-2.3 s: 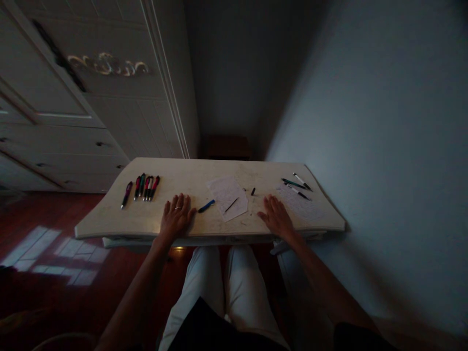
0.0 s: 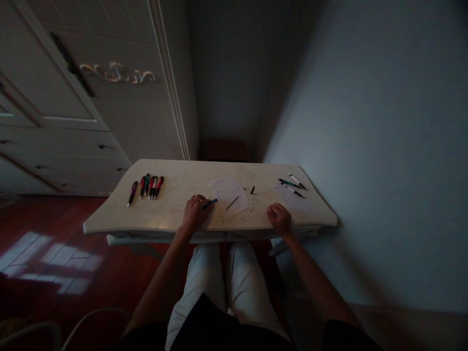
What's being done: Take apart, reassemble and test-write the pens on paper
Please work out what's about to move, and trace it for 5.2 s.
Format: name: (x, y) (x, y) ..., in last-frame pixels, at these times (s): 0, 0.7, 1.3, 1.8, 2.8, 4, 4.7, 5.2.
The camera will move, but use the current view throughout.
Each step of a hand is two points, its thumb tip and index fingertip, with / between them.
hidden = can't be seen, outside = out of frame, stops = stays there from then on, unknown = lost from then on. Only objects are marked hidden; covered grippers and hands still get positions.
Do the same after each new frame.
left hand: (212, 204)/(212, 202) (203, 203)/(204, 199) (213, 205)/(214, 206) (212, 206)/(214, 208) (227, 206)/(228, 209) (216, 209)/(216, 212) stops
right hand: (269, 208)/(268, 213) (255, 208)/(251, 203) (254, 210)/(250, 209) (257, 206)/(250, 201) (256, 202)/(254, 201) (240, 204)/(238, 199) (243, 208)/(236, 204) (239, 206)/(235, 202)

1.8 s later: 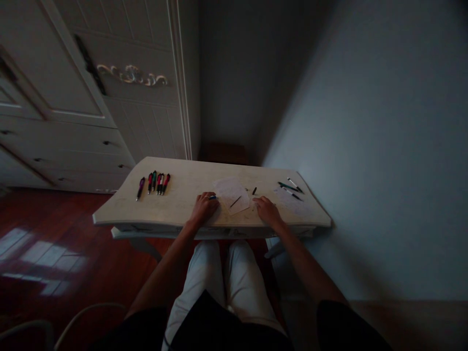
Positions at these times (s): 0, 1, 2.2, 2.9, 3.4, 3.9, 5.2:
left hand: (217, 204)/(218, 206) (230, 205)/(232, 208) (220, 207)/(220, 210) stops
right hand: (258, 206)/(252, 201) (257, 202)/(255, 201) (243, 203)/(240, 199) (245, 207)/(238, 203) (242, 205)/(238, 202) (243, 205)/(240, 200) (243, 204)/(242, 203)

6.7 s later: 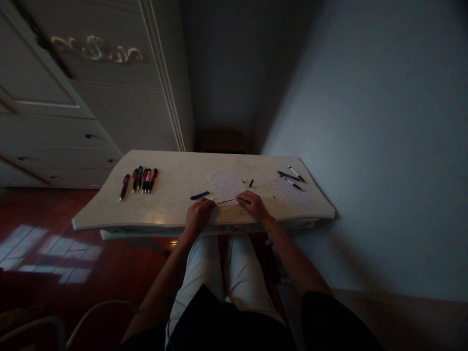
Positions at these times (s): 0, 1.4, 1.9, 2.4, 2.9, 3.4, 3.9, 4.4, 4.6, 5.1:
thin ink refill: (227, 201) (227, 203) (228, 204) (237, 190) (235, 193) (234, 194) (232, 195) (232, 199) stops
right hand: (237, 200)/(234, 199) (234, 204)/(234, 201) (234, 206)/(233, 205) (244, 192)/(244, 194) (242, 194)/(242, 196) (241, 195)/(241, 197) (240, 197)/(241, 198) stops

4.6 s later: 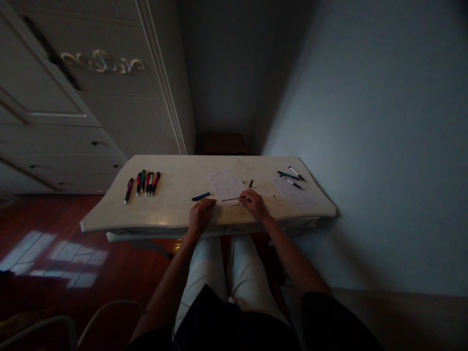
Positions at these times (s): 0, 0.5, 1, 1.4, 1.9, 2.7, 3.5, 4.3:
blue pen barrel: (201, 196) (201, 196) (201, 196) (201, 196) (201, 196) (201, 196) (209, 198) (211, 201)
thin ink refill: (232, 199) (232, 200) (231, 200) (231, 200) (231, 201) (236, 190) (236, 192) (232, 198)
left hand: (214, 203)/(216, 203) (215, 204)/(218, 204) (215, 204)/(218, 205) (214, 204)/(218, 204) (215, 205)/(217, 203) (205, 201)/(205, 194) (206, 200)/(207, 198) (208, 204)/(209, 202)

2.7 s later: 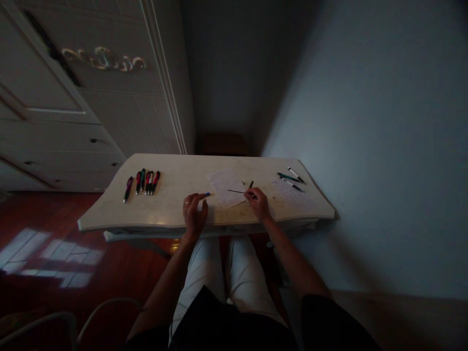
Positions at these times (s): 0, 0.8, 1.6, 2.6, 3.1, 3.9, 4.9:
blue pen barrel: (202, 196) (209, 198) (212, 202) (213, 203) (212, 204) (209, 205) (209, 207)
thin ink refill: (237, 191) (236, 193) (232, 198) (228, 200) (225, 203) (221, 204) (221, 205)
left hand: (205, 201)/(205, 194) (206, 201)/(207, 198) (208, 204)/(209, 202) (210, 206)/(210, 205) (208, 207)/(209, 206) (206, 208)/(205, 202) (206, 209)/(205, 205)
right hand: (245, 193)/(245, 195) (244, 194)/(245, 195) (240, 198)/(241, 200) (234, 199)/(235, 201) (229, 202)/(230, 205) (225, 202)/(224, 205) (225, 203)/(222, 205)

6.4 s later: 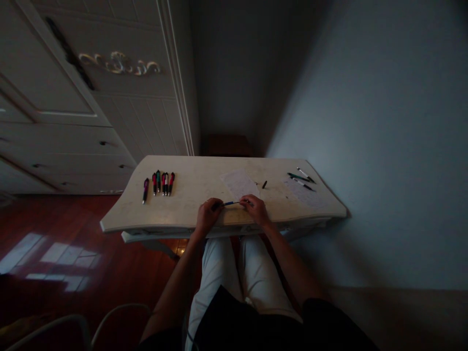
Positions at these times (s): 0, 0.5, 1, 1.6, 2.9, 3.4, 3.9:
thin ink refill: (236, 202) (237, 202) (235, 195) (235, 192) (239, 201) hidden hidden
black pen grip section: (265, 184) (265, 184) (265, 184) (265, 185) (252, 199) (242, 202) (239, 201)
right hand: (240, 201)/(240, 202) (242, 202)/(242, 198) (252, 189)/(251, 181) (267, 182)/(267, 173) (257, 200)/(254, 198) (245, 204)/(242, 202) (243, 203)/(242, 201)

